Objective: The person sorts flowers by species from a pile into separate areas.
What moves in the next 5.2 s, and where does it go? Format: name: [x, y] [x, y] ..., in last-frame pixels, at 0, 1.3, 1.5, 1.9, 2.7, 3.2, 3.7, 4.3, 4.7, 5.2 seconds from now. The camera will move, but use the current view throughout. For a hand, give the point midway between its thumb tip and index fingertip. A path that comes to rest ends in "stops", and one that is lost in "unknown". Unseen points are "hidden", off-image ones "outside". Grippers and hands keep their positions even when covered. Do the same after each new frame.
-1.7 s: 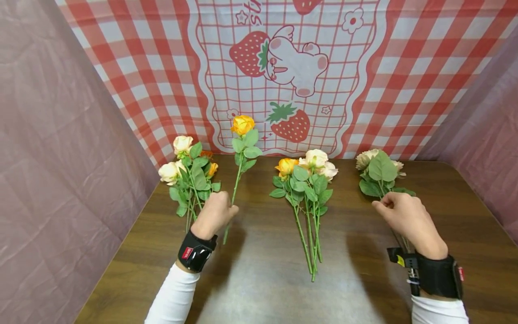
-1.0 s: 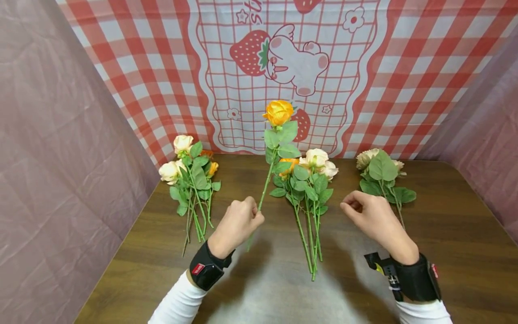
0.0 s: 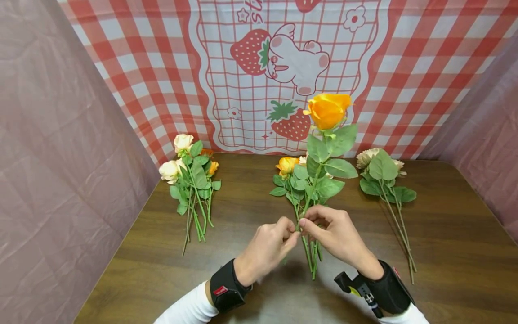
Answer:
orange rose with long stem: [319, 167] [278, 184] [277, 190] stops
cream rose: [190, 170] [190, 170] [190, 170] [190, 170] [190, 170] [190, 170] [190, 171] [191, 170] [191, 161] [194, 148]
left hand: [300, 232] [304, 237] [303, 239] [302, 240] [298, 233] [252, 193] [202, 198] [204, 201] [204, 198] [208, 188]
right hand: [305, 222] [297, 219] [295, 220] [294, 222] [295, 221] [299, 210] [308, 205] [306, 209] stops

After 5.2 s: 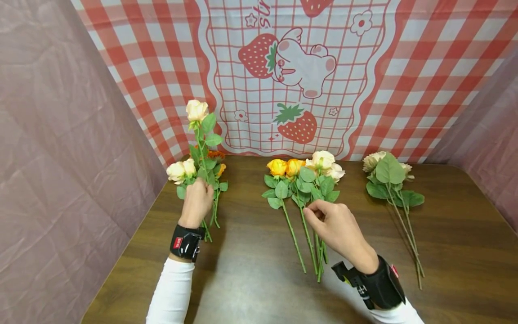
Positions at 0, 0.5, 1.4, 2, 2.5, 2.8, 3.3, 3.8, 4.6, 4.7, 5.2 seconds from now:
cream rose: [202, 149] [210, 139] [310, 173] [311, 172] [315, 176] [312, 182] [311, 188] stops
left hand: [214, 189] [225, 181] [291, 221] [299, 227] [300, 229] [301, 231] [302, 233] [303, 234] [273, 206] [258, 197] [206, 203]
right hand: [309, 212] [307, 215] [295, 220] [306, 213] [317, 208] [319, 214] [318, 218] [317, 217] [319, 209] stops

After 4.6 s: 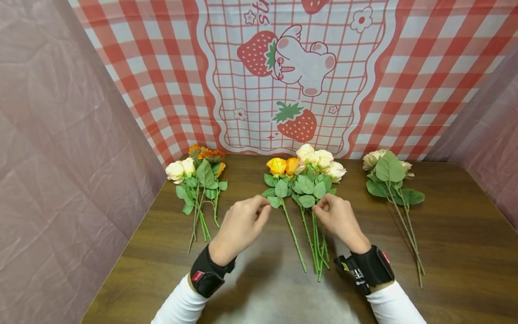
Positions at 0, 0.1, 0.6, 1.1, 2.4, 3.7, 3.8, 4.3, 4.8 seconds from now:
orange sunflower: [203, 184] [203, 184] [203, 184] [202, 184] [201, 173] [298, 161] [304, 161] [314, 164] [397, 150]
left hand: [274, 205] [258, 196] [205, 202] [205, 203] [202, 196] [288, 213] [292, 217] [298, 221] [296, 216]
right hand: [319, 208] [319, 206] [316, 207] [314, 208] [313, 209] [298, 210] [296, 211] [301, 210] [370, 186]

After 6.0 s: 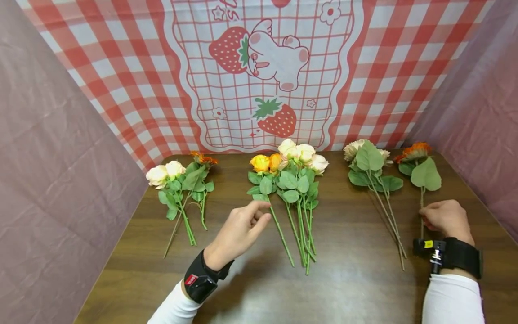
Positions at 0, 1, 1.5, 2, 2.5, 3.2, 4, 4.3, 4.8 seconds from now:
orange sunflower: [423, 185] [407, 182] stops
orange sunflower: [190, 192] [190, 192] [184, 192] [184, 190] [188, 171] [234, 157] [261, 174] [262, 172] [291, 161]
left hand: [276, 210] [204, 185] [184, 206] [183, 206] [191, 197] [239, 194] [275, 215] [277, 214] [274, 206]

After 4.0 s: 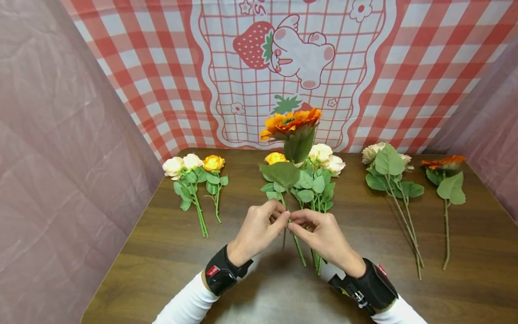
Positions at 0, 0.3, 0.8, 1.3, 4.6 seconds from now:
orange sunflower: [288, 173] [290, 171] [320, 161] [442, 151] [446, 193]
left hand: [292, 214] [295, 213] [292, 205] [285, 199] [243, 184]
right hand: [293, 221] [293, 220] [322, 205] [436, 188] [461, 213]

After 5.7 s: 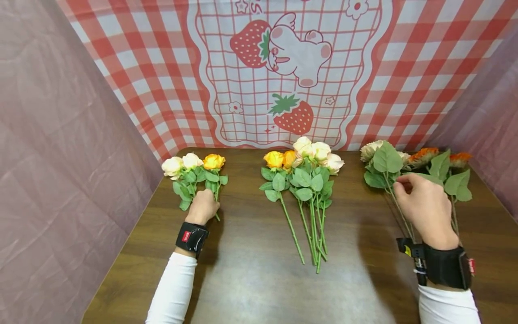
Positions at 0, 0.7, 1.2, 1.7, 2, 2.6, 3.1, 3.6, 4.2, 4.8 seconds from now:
orange rose with short stem: [215, 182] [231, 158] [274, 162] [314, 181] [312, 181] [316, 188] [302, 183] [284, 175] stops
left hand: [220, 204] [235, 189] [271, 201] [295, 224] [298, 226] [299, 229] [297, 230] [293, 236] stops
right hand: [400, 182] [364, 186] [312, 208] [305, 215] [308, 217] [308, 218] [303, 215] [294, 202] [288, 197] [291, 197]

